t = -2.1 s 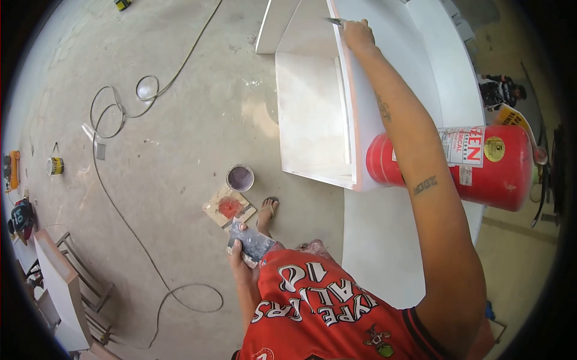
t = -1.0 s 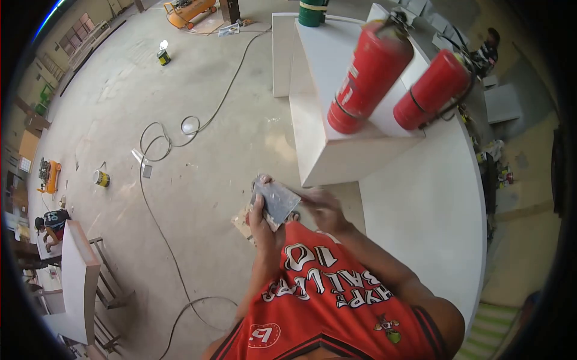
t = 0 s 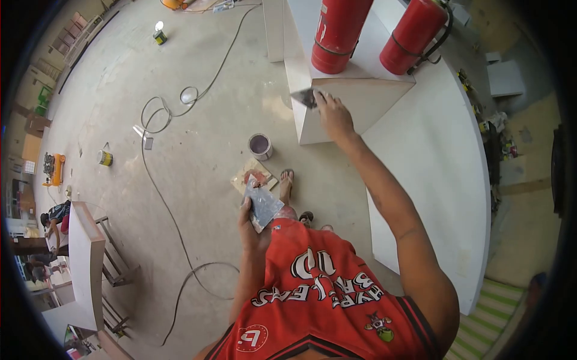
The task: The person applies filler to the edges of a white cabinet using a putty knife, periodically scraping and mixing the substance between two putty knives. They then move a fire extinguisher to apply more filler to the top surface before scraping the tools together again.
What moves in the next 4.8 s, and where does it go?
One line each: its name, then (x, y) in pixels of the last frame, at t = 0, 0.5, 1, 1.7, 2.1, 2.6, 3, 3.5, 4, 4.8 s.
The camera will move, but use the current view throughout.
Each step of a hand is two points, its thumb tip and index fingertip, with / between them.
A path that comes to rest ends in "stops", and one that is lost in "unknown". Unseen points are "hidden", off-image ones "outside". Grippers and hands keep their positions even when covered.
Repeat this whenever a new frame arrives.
wide metal putty knife: (262, 204) (237, 133) (235, 116) (263, 116) (321, 160) (347, 225) (351, 221) (367, 234) (331, 265) (304, 325)
putty knife with pale wooden grip: (307, 97) (301, 75) (296, 63) (277, 115) (344, 172) (381, 241) (391, 236) (398, 236) (387, 253) (325, 314)
left hand: (247, 197)/(254, 189) (225, 126)/(234, 119) (225, 109)/(234, 105) (248, 107)/(257, 102) (306, 150)/(314, 145) (348, 225)/(354, 228) (350, 220)/(354, 207) (366, 245)/(364, 234) (307, 270)/(325, 261) (285, 327)/(295, 316)
right hand: (323, 110)/(319, 93) (317, 81)/(308, 70) (307, 67)/(303, 59) (289, 110)/(285, 114) (338, 169)/(340, 170) (388, 240)/(387, 245) (394, 239)/(394, 252) (404, 235)/(397, 240) (381, 259)/(381, 250) (327, 317)/(324, 313)

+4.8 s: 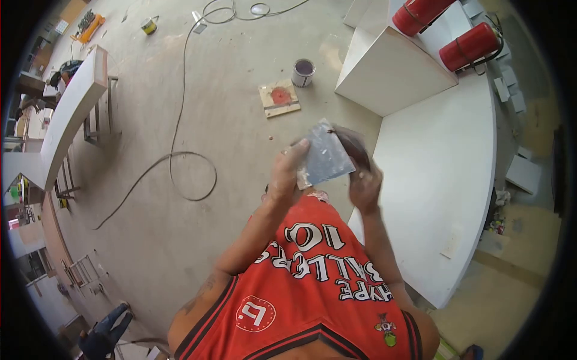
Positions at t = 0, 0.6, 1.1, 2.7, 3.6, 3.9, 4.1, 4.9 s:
wide metal putty knife: (323, 157) (321, 182) (363, 183) (296, 176) (301, 150) (316, 184) (320, 177) (326, 205)
putty knife with pale wooden grip: (354, 150) (349, 180) (388, 159) (367, 160) (349, 171) (365, 153) (410, 136) (395, 138)
left hand: (302, 144)/(318, 140) (299, 167)/(312, 159) (352, 169)/(360, 160) (295, 184)/(303, 190) (276, 161)/(279, 145) (325, 182)/(328, 171) (305, 168)/(317, 168) (310, 200)/(317, 190)
right hand: (353, 159)/(353, 149) (341, 188)/(345, 176) (384, 170)/(383, 162) (377, 159)/(363, 168) (362, 169)/(353, 178) (380, 146)/(373, 157) (407, 147)/(398, 144) (398, 147)/(389, 154)

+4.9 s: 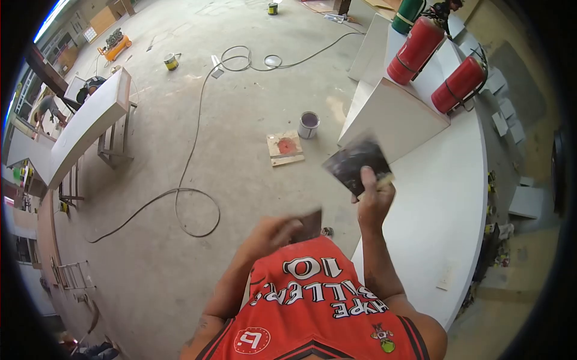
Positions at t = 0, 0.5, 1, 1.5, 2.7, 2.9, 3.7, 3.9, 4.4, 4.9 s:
wide metal putty knife: (305, 226) (242, 193) (208, 208) (223, 188) (291, 106) (280, 106) (308, 115) (301, 114) (331, 114) (319, 117)
putty knife with pale wooden grip: (360, 166) (288, 206) (253, 185) (278, 169) (297, 118) (289, 112) (332, 113) (345, 113) stops
left hand: (291, 220)/(298, 214) (227, 194)/(237, 191) (192, 207)/(201, 201) (222, 185)/(229, 181) (285, 104)/(293, 98) (281, 103)/(287, 100) (303, 105)/(311, 105) (297, 104)/(305, 104) (319, 100)/(327, 101) (308, 105)/(318, 108)
right hand: (363, 173)/(356, 180) (298, 193)/(295, 198) (256, 191)/(263, 198) (272, 191)/(268, 181) (303, 123)/(293, 111) (289, 112)/(284, 102) (336, 109)/(334, 109) (354, 107)/(348, 111) (338, 126)/(334, 127) (349, 119)/(353, 109)

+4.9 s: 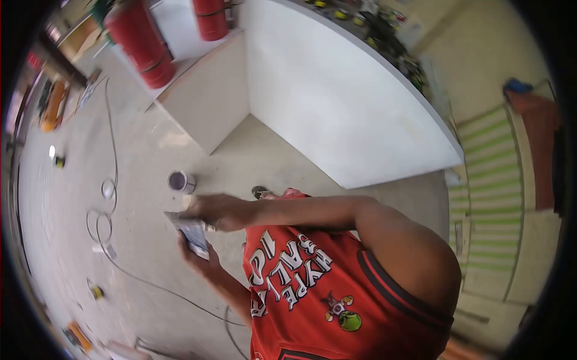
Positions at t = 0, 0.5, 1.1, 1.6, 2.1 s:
wide metal putty knife: (191, 236) (217, 228) (180, 251) (181, 282) (183, 229)
putty knife with pale wooden grip: (191, 216) (213, 186) (192, 228) (200, 239) (159, 177)
left hand: (176, 247)/(180, 235) (186, 228)/(194, 213) (175, 263)/(186, 262) (171, 289)/(170, 282) (178, 234)/(179, 232)
right hand: (203, 216)/(191, 204) (214, 181)/(212, 190) (187, 217)/(190, 217) (211, 241)/(209, 233) (159, 177)/(167, 176)

